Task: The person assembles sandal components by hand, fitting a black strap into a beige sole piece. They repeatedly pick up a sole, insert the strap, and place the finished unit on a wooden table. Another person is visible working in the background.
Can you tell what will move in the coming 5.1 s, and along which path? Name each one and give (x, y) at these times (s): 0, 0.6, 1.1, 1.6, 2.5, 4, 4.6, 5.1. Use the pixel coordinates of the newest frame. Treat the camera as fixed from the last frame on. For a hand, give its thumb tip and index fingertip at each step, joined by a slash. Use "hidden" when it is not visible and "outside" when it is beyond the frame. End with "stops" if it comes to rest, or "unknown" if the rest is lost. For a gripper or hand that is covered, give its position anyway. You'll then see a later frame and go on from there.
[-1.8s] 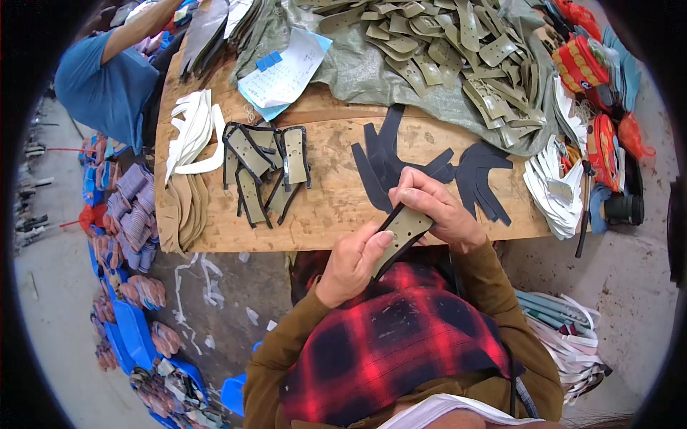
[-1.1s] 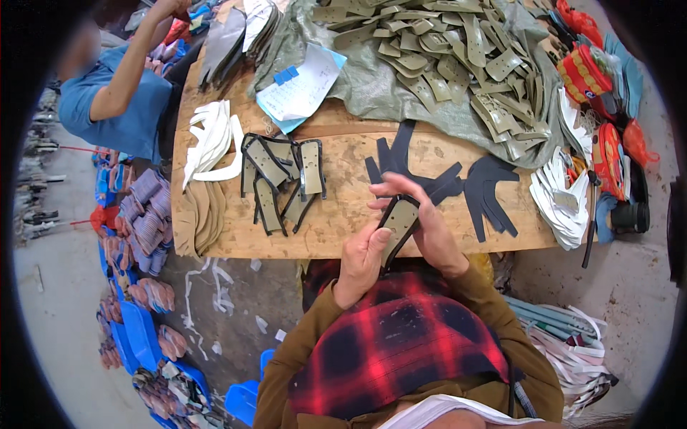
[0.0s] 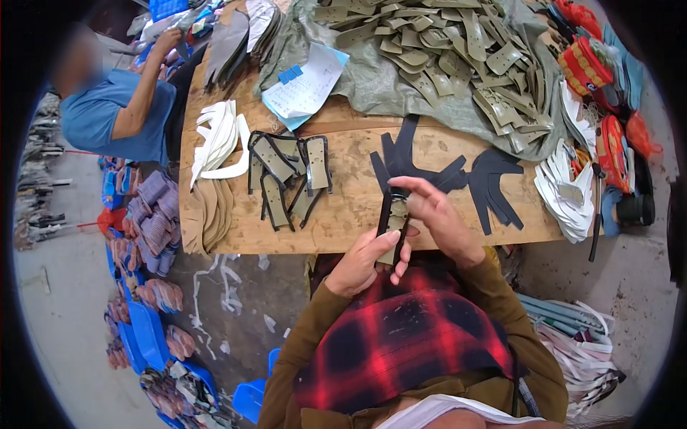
olive perforated piece with black trim: (394, 225) (398, 224) (296, 160) stops
black U-shaped fabric strap: hidden (408, 182) (403, 203) (399, 213) (368, 211) (387, 219) (388, 219) (382, 214)
olive perforated sole piece: (502, 107) (502, 107) (502, 107) (502, 107) (493, 100) (425, 194) (418, 201) (415, 239)
left hand: (394, 230)/(413, 231) (409, 259)/(411, 250) (327, 194)/(310, 174) (385, 204)/(398, 203) (352, 204)/(365, 192) (366, 202)/(391, 189) stops
right hand: (406, 200)/(393, 185) (388, 233)/(392, 187) (416, 214)/(419, 202) (432, 192)/(432, 186) (518, 99)/(513, 90) (413, 216)/(412, 190) (407, 216)/(406, 193) (411, 238)/(412, 220)

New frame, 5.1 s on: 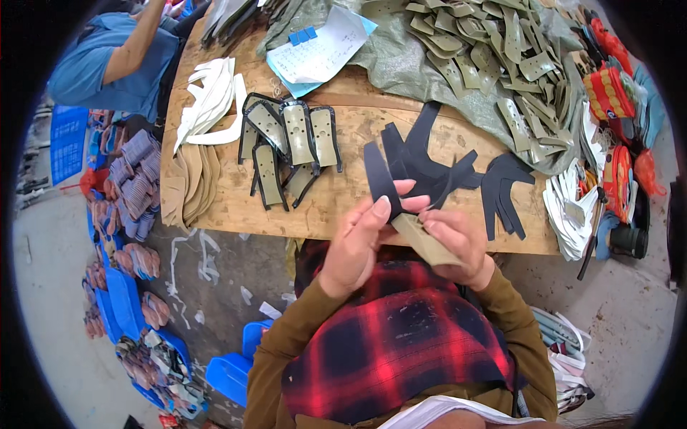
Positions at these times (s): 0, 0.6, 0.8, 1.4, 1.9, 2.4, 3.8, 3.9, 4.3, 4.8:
black U-shaped fabric strap: (395, 210) (409, 214) (408, 214) (398, 218) (403, 214) (393, 218) (382, 217) (386, 202) (393, 215) (390, 209)
olive perforated sole piece: (425, 240) (411, 239) (412, 237) (408, 238) (407, 231) (416, 225) (394, 222) (382, 228) (385, 246) (394, 229)
left hand: (382, 200)/(409, 183) (387, 228)/(390, 214) (388, 234)/(395, 215) (362, 218)/(366, 217) (381, 229)/(385, 215) (381, 211)/(400, 207) (395, 225)/(390, 197) (388, 228)/(383, 202) (393, 247)/(378, 229) (385, 220)/(379, 221)
right hand: (421, 240)/(429, 223) (418, 242)/(414, 229) (416, 241)/(414, 227) (411, 241)/(410, 228) (404, 243)/(409, 222) (406, 246)/(405, 212) (402, 235)/(398, 201) (406, 234)/(401, 199) (406, 203)/(395, 203) (407, 208)/(401, 201)

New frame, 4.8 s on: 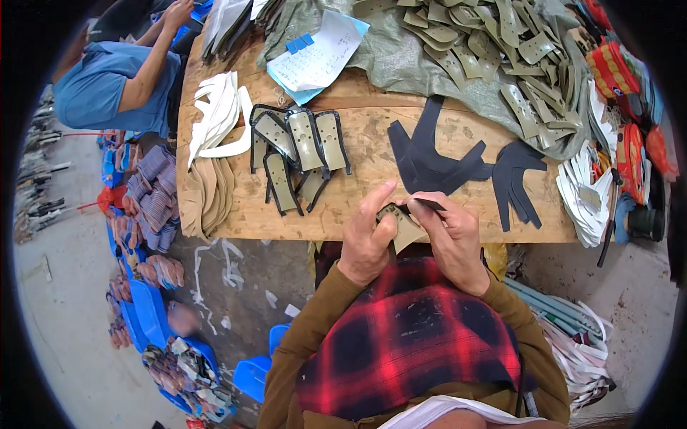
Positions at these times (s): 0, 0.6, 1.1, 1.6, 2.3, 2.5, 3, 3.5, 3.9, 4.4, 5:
black U-shaped fabric strap: (399, 207) (416, 214) (394, 221) (406, 243) (431, 240) (440, 264) (431, 256) (426, 231) (422, 210) (407, 211) (403, 215)
olive perforated sole piece: (404, 227) (419, 225) (406, 219) (408, 243) (425, 245) (440, 268) (430, 257) (428, 231) (425, 210) (416, 219) (410, 218)
left hand: (397, 219)/(389, 220) (402, 227)/(400, 221) (416, 226)/(418, 212) (412, 214)/(414, 215) (415, 245)/(401, 188) (426, 272)/(418, 259) (417, 256)/(411, 256) (419, 232)/(419, 237) (421, 213)/(421, 217) (385, 194)/(427, 238) (414, 228)/(429, 236)
right hand: (415, 205)/(410, 198) (442, 207)/(420, 210) (422, 212)/(419, 218) (420, 192)/(426, 214) (426, 245)/(450, 240) (432, 257)/(441, 254) (427, 231)/(430, 227) (434, 192)/(433, 196) (440, 169)/(426, 162) (430, 176)/(419, 177) (425, 187)/(410, 190)

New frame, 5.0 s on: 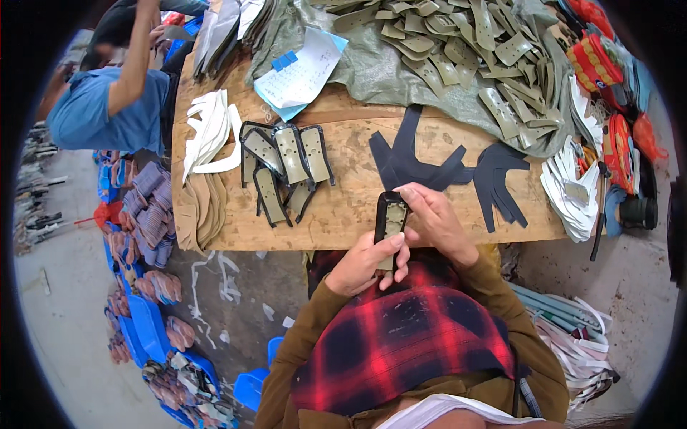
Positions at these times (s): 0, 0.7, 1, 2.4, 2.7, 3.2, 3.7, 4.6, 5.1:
black U-shaped fabric strap: (386, 222) (313, 143) stops
olive perforated sole piece: (393, 224) (312, 142) stops
black U-shaped fabric strap: (408, 177) (403, 193) (406, 208) (393, 208) (385, 210) (384, 215) (387, 217) (384, 214) (394, 211)
olive perforated sole piece: (499, 113) (499, 113) (499, 113) (493, 91) (487, 104) (418, 202) (418, 203) (408, 235) (402, 229)
left hand: (397, 234)/(412, 240) (360, 203)/(342, 186) (398, 201)/(408, 197) (364, 196)/(387, 179) (356, 199)/(379, 182) (367, 203)/(390, 187) (370, 203)/(390, 187) (371, 201)/(375, 200) (384, 226)/(385, 213)
right hand: (405, 193)/(392, 198) (416, 200)/(421, 192) (436, 189)/(439, 179) (481, 93)/(487, 85) (477, 112)/(478, 101) (410, 221)/(410, 199) (411, 220)/(413, 197) (415, 241)/(417, 227) (414, 235)/(412, 225)

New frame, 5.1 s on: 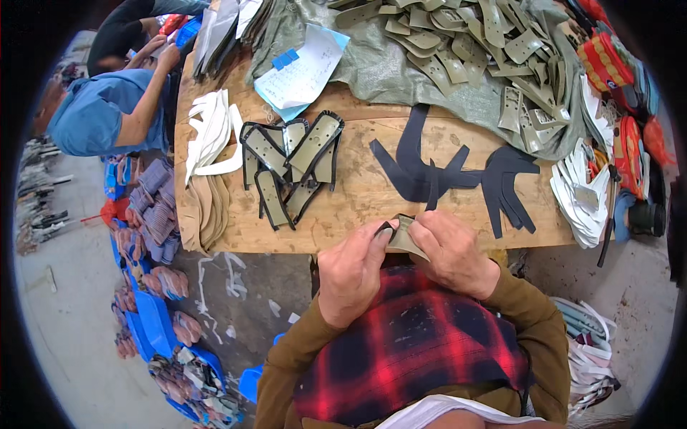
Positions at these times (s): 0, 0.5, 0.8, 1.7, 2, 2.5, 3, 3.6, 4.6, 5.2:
black U-shaped fabric strap: (397, 219) (391, 224) (385, 227) (397, 225) (399, 226) (396, 219) (390, 214) (402, 217) (403, 216) (412, 207)
olive perforated sole piece: (405, 237) (401, 230) (405, 237) (411, 232) (407, 227) (384, 251) (391, 231) (397, 232) (400, 223) (410, 216)
left hand: (386, 235)/(387, 222) (378, 235)/(387, 219) (377, 222)/(399, 218) (398, 245)/(394, 245) (394, 234)/(395, 206) (382, 245)/(376, 234) (385, 227)/(380, 222) (384, 229)/(380, 224) (381, 226)/(381, 215) (397, 225)/(394, 216)
right hand: (418, 242)/(415, 232) (414, 239)/(414, 231) (411, 256)/(403, 230) (412, 256)/(404, 235) (403, 240)/(395, 211) (398, 215)/(386, 212) (403, 208)/(408, 221) (415, 211)/(407, 218) (459, 204)/(433, 202) (430, 200)/(413, 200)

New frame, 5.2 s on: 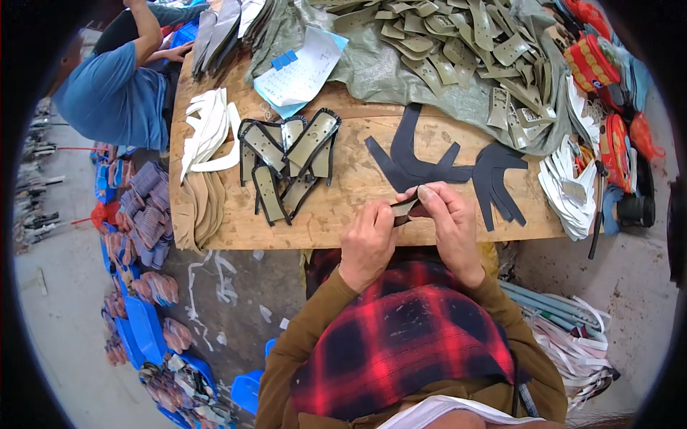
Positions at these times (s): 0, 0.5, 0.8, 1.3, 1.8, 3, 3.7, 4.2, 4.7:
black U-shaped fabric strap: (407, 199) (382, 216) (392, 232) (385, 219) (410, 241) (406, 222) (399, 209) (388, 210) (400, 204)
olive perforated sole piece: (406, 208) (392, 218) (398, 232) (378, 221) (409, 244) (407, 223) (401, 209) (390, 210) (408, 208)
left hand: (392, 219)/(390, 208) (402, 216)/(409, 210) (402, 232)/(404, 231) (356, 177)/(368, 188) (385, 255)/(396, 215) (410, 238)/(399, 208) (391, 210)/(401, 197) (389, 211)/(385, 197) (401, 212)/(423, 224)
right hand: (425, 190)/(409, 192) (406, 200)/(401, 206) (408, 185)/(411, 199) (382, 215)/(391, 223) (405, 239)/(415, 236) (407, 190)/(418, 191) (403, 194)/(399, 169) (386, 190)/(367, 180) (418, 171)/(411, 172)

